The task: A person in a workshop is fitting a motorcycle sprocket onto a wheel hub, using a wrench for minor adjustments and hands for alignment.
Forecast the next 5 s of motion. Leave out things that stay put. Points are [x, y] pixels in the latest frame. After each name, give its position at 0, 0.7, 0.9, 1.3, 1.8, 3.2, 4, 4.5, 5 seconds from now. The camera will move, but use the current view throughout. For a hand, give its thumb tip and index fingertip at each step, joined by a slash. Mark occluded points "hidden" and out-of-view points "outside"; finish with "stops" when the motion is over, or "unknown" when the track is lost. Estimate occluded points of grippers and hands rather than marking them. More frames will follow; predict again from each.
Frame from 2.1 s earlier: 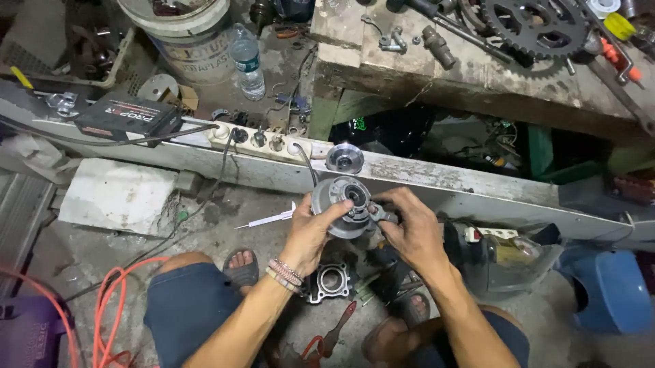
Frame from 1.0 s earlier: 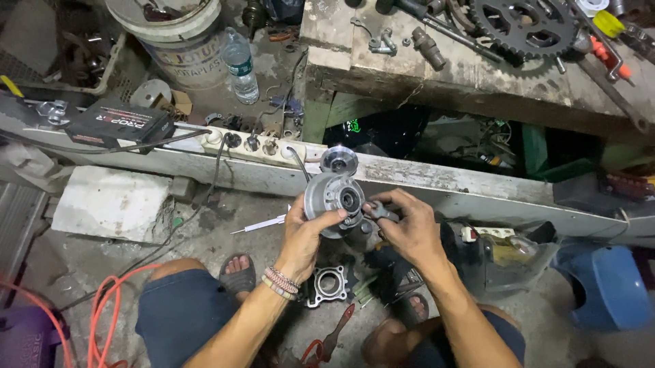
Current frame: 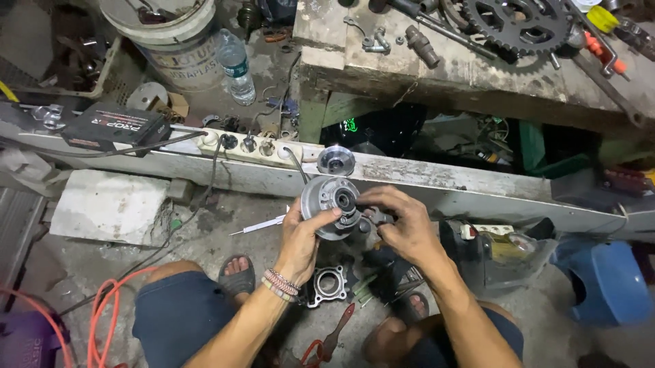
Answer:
silver wheel hub: [332, 206] [333, 207] [333, 207] [332, 206] [326, 202] [304, 193] [314, 192] [323, 199] [319, 195]
small steel wrench: [380, 217] [381, 217] [384, 217] [383, 218] [401, 130] [468, 67] [351, 217] stops
small hex nut: hidden hidden [364, 206] hidden hidden hidden [441, 62] stops
left hand: [344, 209]/[326, 193] [343, 207]/[327, 193] [342, 206]/[327, 193] [340, 206]/[326, 195] [335, 200]/[319, 186] [308, 195]/[296, 173] [322, 195]/[307, 183] [331, 199]/[320, 187] [327, 196]/[316, 181]
right hand: [374, 220]/[355, 198] [382, 223]/[359, 199] [380, 222]/[360, 192] [383, 225]/[358, 201] [381, 127]/[387, 118] [469, 81]/[466, 52] [340, 221]/[337, 209] [342, 233]/[342, 209] [339, 228]/[337, 202]

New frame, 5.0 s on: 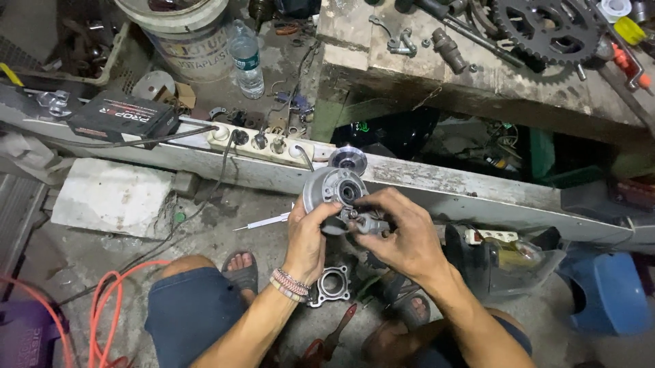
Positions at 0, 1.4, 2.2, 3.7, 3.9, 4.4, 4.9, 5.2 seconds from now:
silver wheel hub: [335, 198] [338, 203] [337, 200] [336, 193] [337, 194] [332, 191] [341, 202] [346, 206]
small steel wrench: [370, 225] [414, 202] [390, 200] [404, 193] [407, 192] [407, 188] [517, 140] [522, 124]
curved metal lock plate: hidden hidden [350, 217] [357, 210] [361, 211] [371, 198] [488, 86] [487, 76]
left hand: [344, 200]/[332, 183] [340, 202]/[333, 185] [335, 203]/[330, 184] [332, 199]/[329, 178] [335, 203]/[332, 181] [333, 205]/[329, 180] [333, 201]/[335, 185] [336, 206]/[344, 189]
right hand: [354, 233]/[354, 207] [378, 202]/[374, 189] [377, 213]/[365, 209] [374, 199]/[376, 208] [381, 194]/[380, 205] [380, 182]/[385, 201] [509, 104]/[507, 133] [515, 86]/[513, 95]

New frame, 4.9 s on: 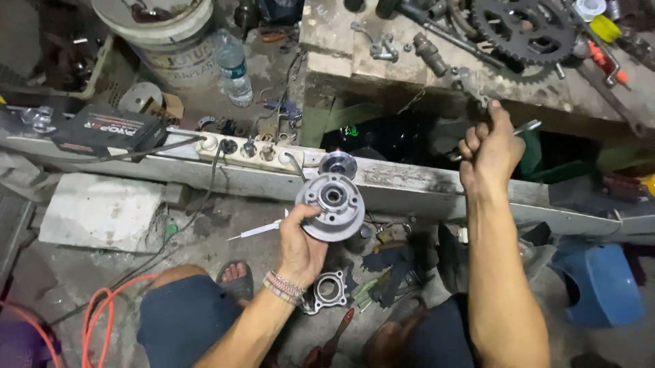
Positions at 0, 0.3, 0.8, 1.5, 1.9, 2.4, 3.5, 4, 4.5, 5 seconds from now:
silver wheel hub: [331, 206] [336, 210] [333, 199] [321, 189] [257, 186] [252, 192] [267, 198] [272, 195] [282, 197] [278, 197]
small steel wrench: [501, 138] [506, 122] [504, 111] hidden hidden hidden [480, 60] [489, 46] hidden hidden
curved metal lock plate: [470, 87] [469, 77] [471, 68] stops
left hand: [322, 205]/[324, 189] [326, 210]/[333, 193] [323, 202]/[329, 182] [310, 209]/[309, 198] [259, 198]/[258, 188] [251, 195]/[247, 187] [259, 205]/[268, 186] [267, 202]/[277, 194] [278, 205]/[286, 196] [272, 203]/[281, 183]
right hand: [492, 103]/[492, 132] [497, 86]/[495, 94] [501, 90]/[499, 86] [323, 212]/[318, 214] [293, 260]/[303, 265] [290, 237]/[291, 230] [477, 63]/[485, 51] [502, 54]/[498, 50] [460, 35]/[448, 21] outside

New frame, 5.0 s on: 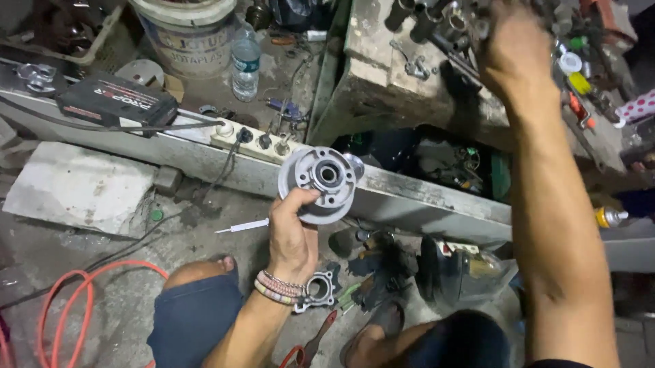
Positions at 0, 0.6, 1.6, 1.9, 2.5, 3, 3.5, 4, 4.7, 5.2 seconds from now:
silver wheel hub: [317, 185] [307, 182] [313, 185] [321, 184] [336, 189] [335, 191] [347, 198] [348, 201] [334, 206] [336, 208]
large toothed sprocket: [529, 68] [529, 68] [529, 68] [529, 68] [524, 66] [559, 55] [494, 136] [374, 223] stops
small steel wrench: hidden [389, 181] [342, 260] [327, 285] [334, 291] stops
left hand: [314, 190]/[320, 172] [307, 186]/[303, 173] [307, 189]/[305, 170] [320, 187]/[308, 163] [326, 186]/[327, 165] [327, 190]/[326, 167] [344, 196]/[338, 181] [323, 178]/[321, 174] [277, 187]/[278, 185] [270, 189]/[273, 187]
right hand: [506, 41]/[494, 8] [397, 182]/[393, 175] [322, 280]/[323, 282] [326, 273]/[334, 273] [542, 82]/[525, 95] [558, 90]/[558, 89] [477, 187]/[518, 183] [416, 239]/[416, 228] [417, 246]/[414, 218] [418, 248]/[414, 217]

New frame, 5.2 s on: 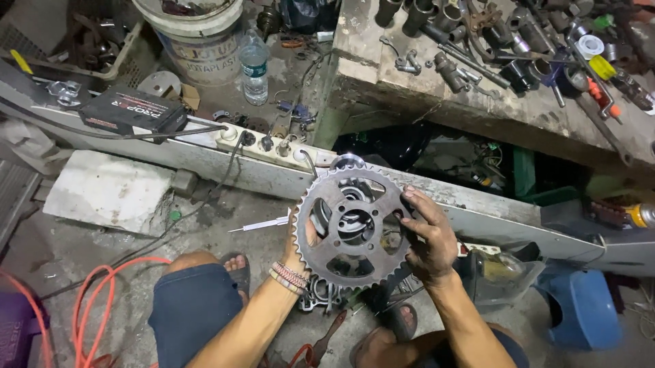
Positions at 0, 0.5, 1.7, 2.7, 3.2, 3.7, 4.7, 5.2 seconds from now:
large toothed sprocket: [353, 227] [354, 224] [348, 232] [382, 204] [362, 204] [357, 197] [364, 212] [365, 213]
left hand: [273, 192]/[276, 190] [277, 199]/[280, 198] [312, 198]/[317, 196] [298, 189]/[312, 191] [291, 188]/[317, 187] [287, 185]/[317, 185] [293, 179]/[328, 192] [289, 183]/[320, 194]
right hand: [401, 251]/[400, 219] [396, 222]/[398, 216] [401, 257]/[392, 226] [402, 228]/[394, 228] [388, 232]/[393, 244] [385, 230]/[392, 244] [385, 225]/[394, 225] [389, 225]/[390, 229]

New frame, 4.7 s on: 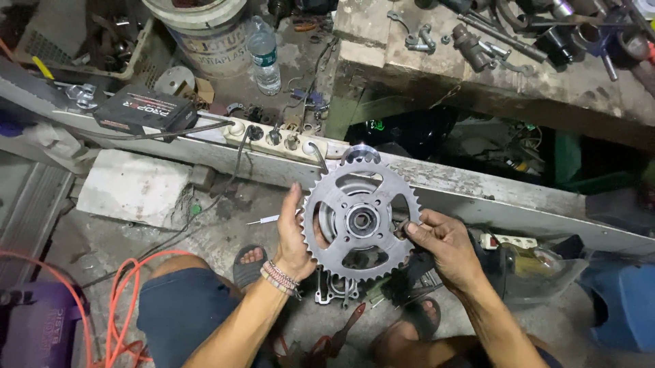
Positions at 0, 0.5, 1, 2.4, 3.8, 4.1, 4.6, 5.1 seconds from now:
silver wheel hub: [352, 216] [353, 216] [350, 217] [350, 222] [352, 216] [349, 223] [346, 234] [347, 231]
large toothed sprocket: [361, 220] [360, 218] [356, 221] [357, 226] [374, 217] [358, 230] [354, 237] [353, 235]
left hand: [297, 176]/[338, 187] [293, 181]/[330, 189] [294, 198]/[319, 191] [293, 194]/[344, 197] [307, 198]/[316, 208] [327, 217]/[337, 211] [322, 209]/[337, 205] [323, 221]/[325, 210]
right hand: [399, 223]/[409, 222] [404, 223]/[405, 226] [404, 230]/[402, 235] [381, 257]/[397, 221] [398, 251]/[418, 217] [387, 258]/[400, 221] [384, 263]/[397, 220] [381, 262]/[394, 221]

